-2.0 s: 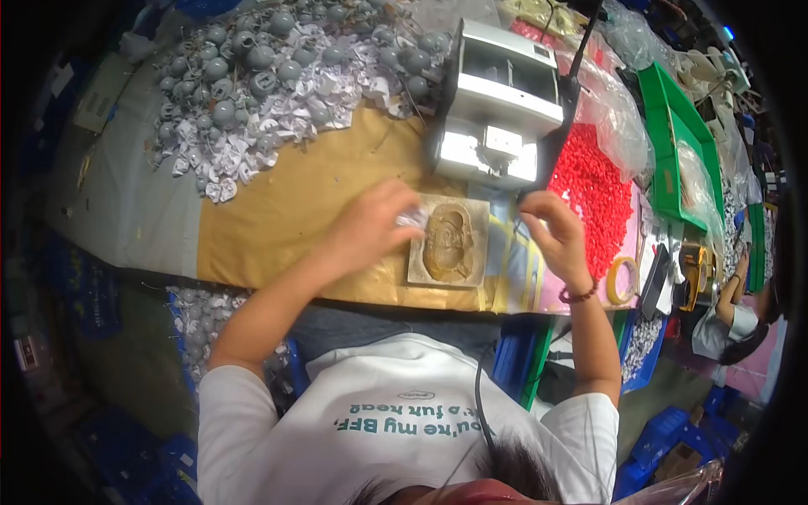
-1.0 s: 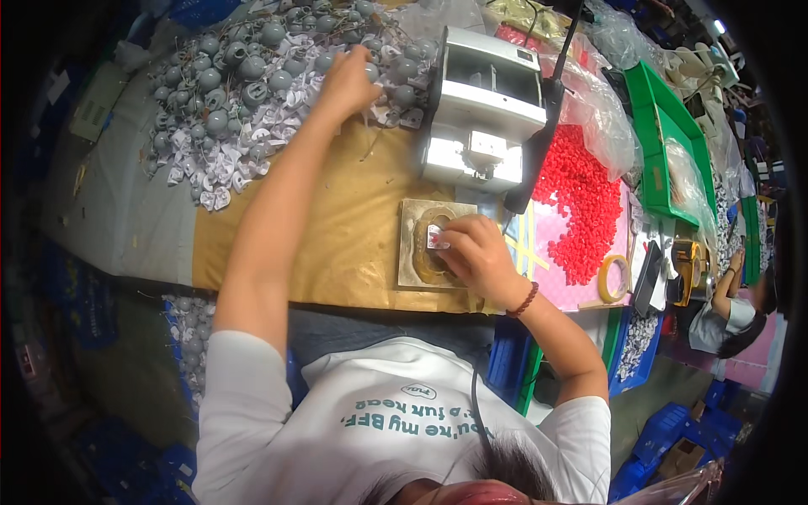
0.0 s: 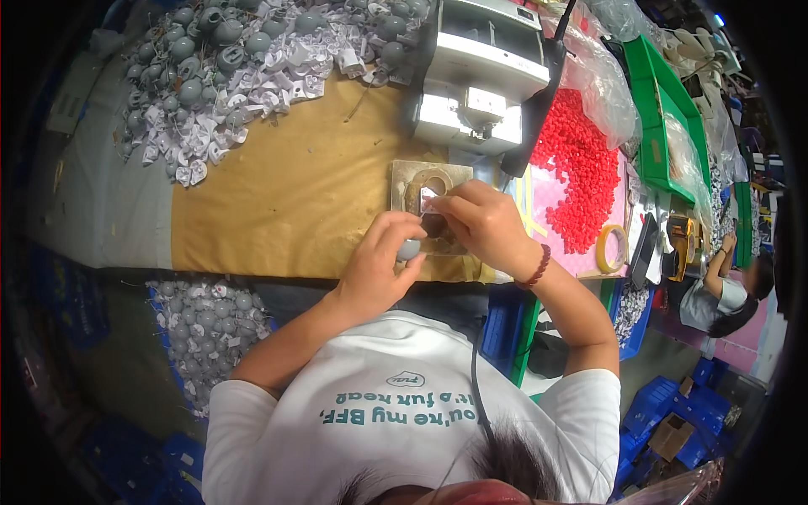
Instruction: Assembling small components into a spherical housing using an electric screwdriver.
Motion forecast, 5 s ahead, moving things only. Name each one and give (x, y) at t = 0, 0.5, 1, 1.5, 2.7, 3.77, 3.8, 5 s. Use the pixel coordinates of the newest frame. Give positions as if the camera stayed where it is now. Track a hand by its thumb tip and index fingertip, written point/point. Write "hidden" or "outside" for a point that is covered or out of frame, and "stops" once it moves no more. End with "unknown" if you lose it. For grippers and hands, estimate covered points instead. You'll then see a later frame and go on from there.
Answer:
black electric screwdriver: (535, 111) (535, 111) (535, 111) (535, 111) (535, 111) (535, 47) (529, 47) (530, 161)
gray spherical housing with string: (407, 247) (400, 223) (408, 217) (412, 212) (433, 190) (437, 187) (437, 187) (430, 196)
left hand: (417, 259)/(418, 237) (402, 243)/(414, 227) (409, 227)/(431, 200) (412, 227)/(427, 205) (421, 219)/(427, 200) (431, 210)/(433, 186) stops
right hand: (445, 217)/(442, 208) (447, 234)/(432, 209) (494, 206)/(483, 184) (475, 191)/(489, 177) (443, 201)/(436, 170) (497, 42)/(518, 22) (490, 34)/(504, 19) (446, 178)/(455, 155)

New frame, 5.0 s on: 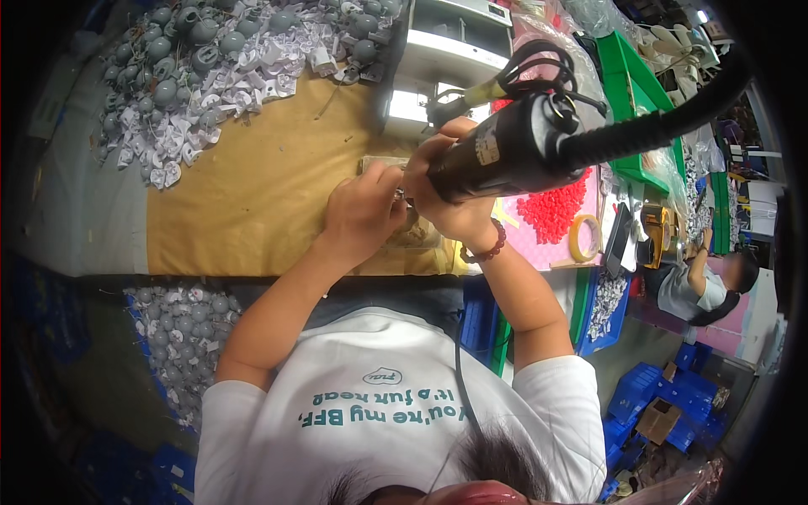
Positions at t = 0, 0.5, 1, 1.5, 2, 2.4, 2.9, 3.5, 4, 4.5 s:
black electric screwdriver: (499, 151) (529, 114) (508, 98) stops
white plastic part: (401, 197) (404, 199) (407, 201) (325, 98) hidden hidden hidden hidden hidden hidden
gray spherical housing with string: (400, 189) (409, 186) (410, 189) (301, 141) hidden hidden hidden hidden hidden hidden
white plastic part: hidden hidden hidden hidden hidden (289, 97) (295, 127) (398, 194) stops
gray spherical housing with string: hidden hidden hidden hidden hidden hidden hidden (364, 51) (353, 29) (338, 106)
small red plastic piece: hidden hidden hidden hidden hidden hidden (525, 157) (408, 194) (401, 193) (397, 194)
left hand: (400, 204)/(399, 183) (401, 206)/(400, 180) (398, 208)/(402, 185) (304, 82)/(324, 87) (285, 79)/(292, 56) (284, 114)/(287, 106) (301, 135)/(296, 113) (395, 206)/(391, 174) (371, 63)/(365, 34) (373, 138)/(360, 81)
right hand: (415, 171)/(424, 147) (519, 120)/(529, 111) (425, 140)/(416, 143) (506, 148)/(494, 143) (525, 164)/(524, 152) (523, 158)/(525, 156) (526, 163)/(531, 158) (414, 201)/(421, 195) (410, 210)/(402, 197) (394, 164)/(404, 114)

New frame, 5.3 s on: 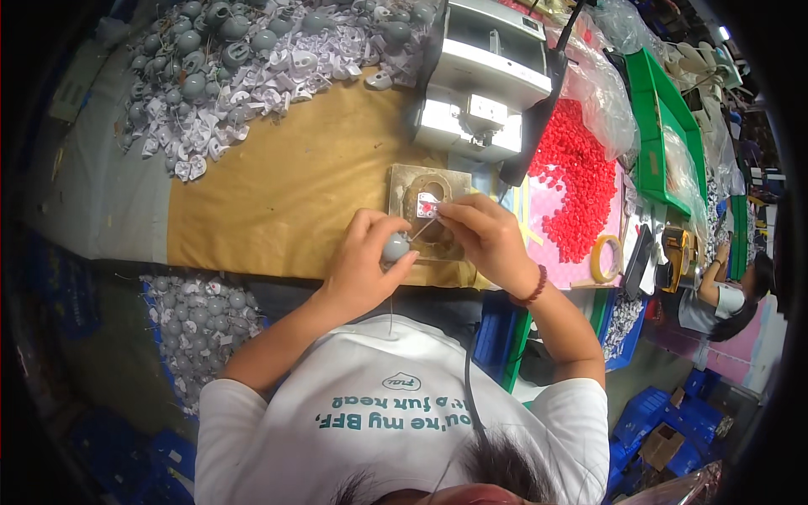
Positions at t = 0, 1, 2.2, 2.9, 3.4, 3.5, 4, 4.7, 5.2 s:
black electric screwdriver: (537, 116) (537, 116) (537, 116) (627, 98) (538, 93) (537, 111) (543, 130) (541, 158) (540, 153)
gray spherical housing with string: (395, 247) (409, 221) (433, 197) (436, 191) (436, 193) stops
left hand: (408, 256)/(406, 228) (405, 230)/(431, 206) (425, 215)/(433, 190) (428, 215)/(431, 190) stops
right hand: (446, 223)/(442, 210) (492, 232)/(485, 203) (452, 189)/(466, 164) (564, 70)/(591, 53) (468, 107)/(495, 90) (455, 134)/(484, 113) (451, 163)/(482, 108) (444, 186)/(476, 135) (462, 170)/(496, 128)

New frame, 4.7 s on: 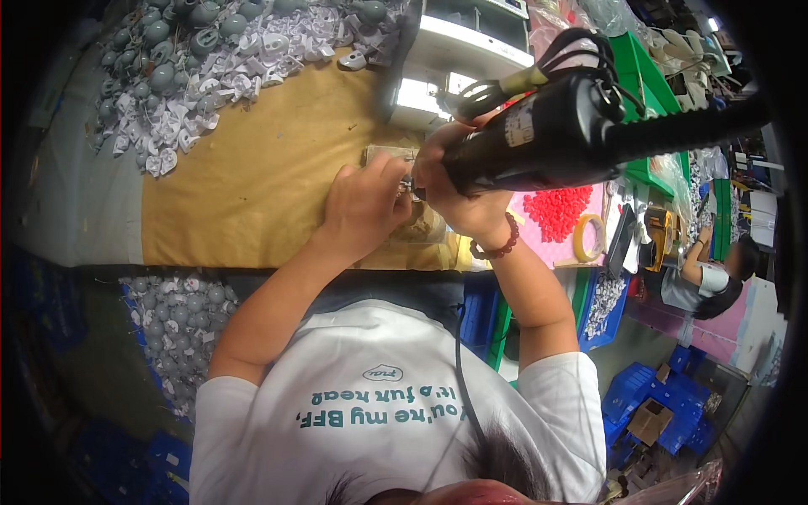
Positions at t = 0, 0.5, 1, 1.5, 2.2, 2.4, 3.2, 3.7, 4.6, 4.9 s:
black electric screwdriver: (524, 136) (522, 130) (519, 94) stops
white plastic part: hidden hidden hidden hidden hidden (313, 53) (329, 173) (354, 178) (405, 188) (404, 191)
gray spherical housing with string: hidden hidden hidden hidden (371, 12) (371, 12) (371, 12) (371, 12) (372, 14) outside
small red plastic piece: hidden hidden hidden hidden hidden hidden (519, 140) (482, 171) (404, 191) (408, 188)
left hand: (403, 196)/(408, 172) (404, 196)/(405, 168) (401, 204)/(405, 180) (387, 199)/(382, 173) (317, 4)/outside (314, 68)/(325, 50) (317, 186)/(325, 169) (325, 171)/(318, 164) (367, 39)/(369, 11) (364, 2)/outside
right hand: (422, 167)/(455, 112) (440, 149)/(477, 105) (450, 167)/(455, 150) (437, 134)/(421, 131) (549, 155)/(545, 147) (539, 149)/(539, 134) (532, 149)/(527, 138) (486, 175)/(487, 166) (412, 205)/(410, 192) (425, 193)/(423, 173)

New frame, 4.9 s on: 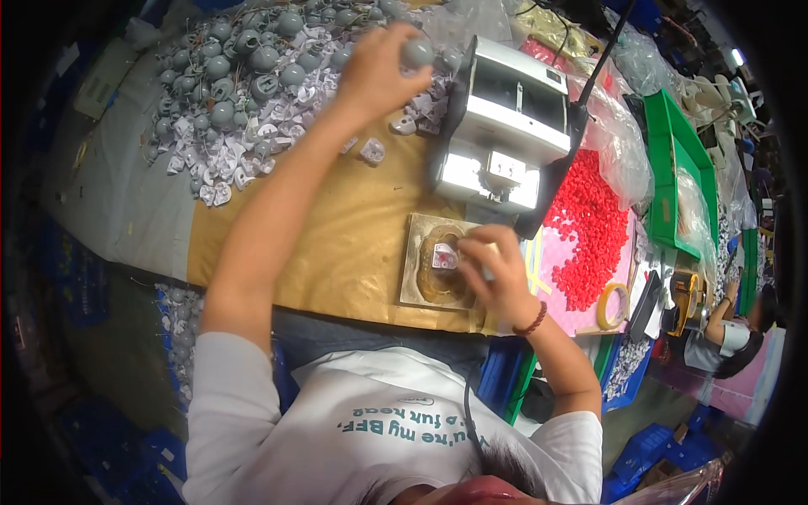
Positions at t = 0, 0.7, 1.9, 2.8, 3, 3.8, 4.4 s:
black electric screwdriver: (557, 170) (557, 170) (557, 170) (557, 170) (557, 170) (640, 210) (555, 176)
gray spherical housing with string: (417, 53) (372, 272) (422, 268) (451, 246) stops
left hand: (418, 71)/(416, 39) (374, 275)/(384, 249) (421, 285)/(448, 258) (425, 279)/(438, 264) (436, 268)/(443, 246) (442, 264)/(449, 241) (443, 264)/(447, 240)
right hand: (460, 263)/(460, 246) (447, 283)/(437, 255) (505, 279)/(502, 252) (454, 261)/(460, 229) (453, 255)/(462, 219) (592, 174)/(639, 151) (482, 189)/(507, 174)

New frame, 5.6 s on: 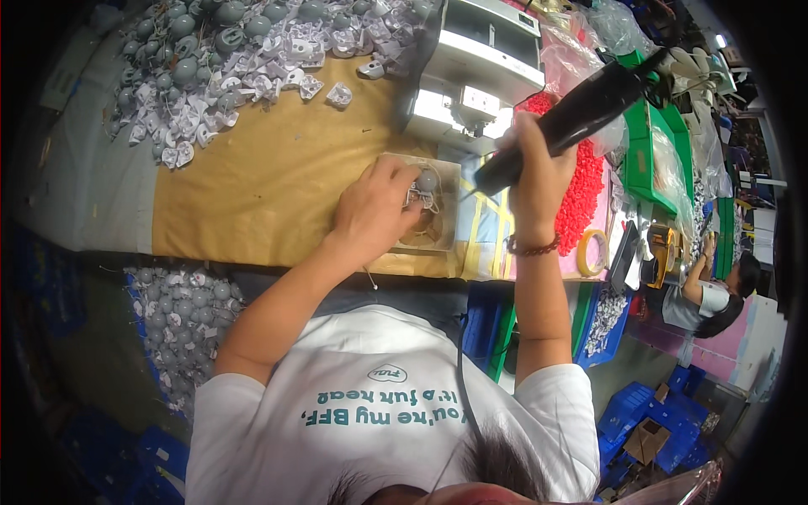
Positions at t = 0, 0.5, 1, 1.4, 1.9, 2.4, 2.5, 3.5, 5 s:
black electric screwdriver: (562, 126) (529, 110) stops
white plastic part: (420, 199) (426, 203) (372, 135) hidden hidden hidden hidden hidden hidden
gray spherical housing with string: (425, 183) (429, 192) (340, 182) hidden hidden hidden hidden hidden hidden
white plastic part: (338, 95) (338, 95) (338, 95) (338, 95) (343, 137) (421, 207) (423, 202) (415, 194) (419, 190)
gray spherical housing with string: hidden hidden hidden hidden hidden hidden hidden outside (353, 248)
left hand: (417, 205)/(418, 176) (416, 211)/(421, 188) (364, 119)/(374, 119) (340, 6)/outside (340, 149)/(335, 124) (409, 214)/(418, 196) (413, 216)/(422, 199) outside (370, 270)/(387, 244)
right hand: (513, 124)/(528, 112) (440, 164)/(437, 159) (493, 159)/(478, 151) (533, 168)/(526, 159) (541, 167)/(541, 158) (540, 164)/(542, 159) (543, 160)/(543, 154) (419, 213)/(422, 202) (409, 249)/(394, 212)

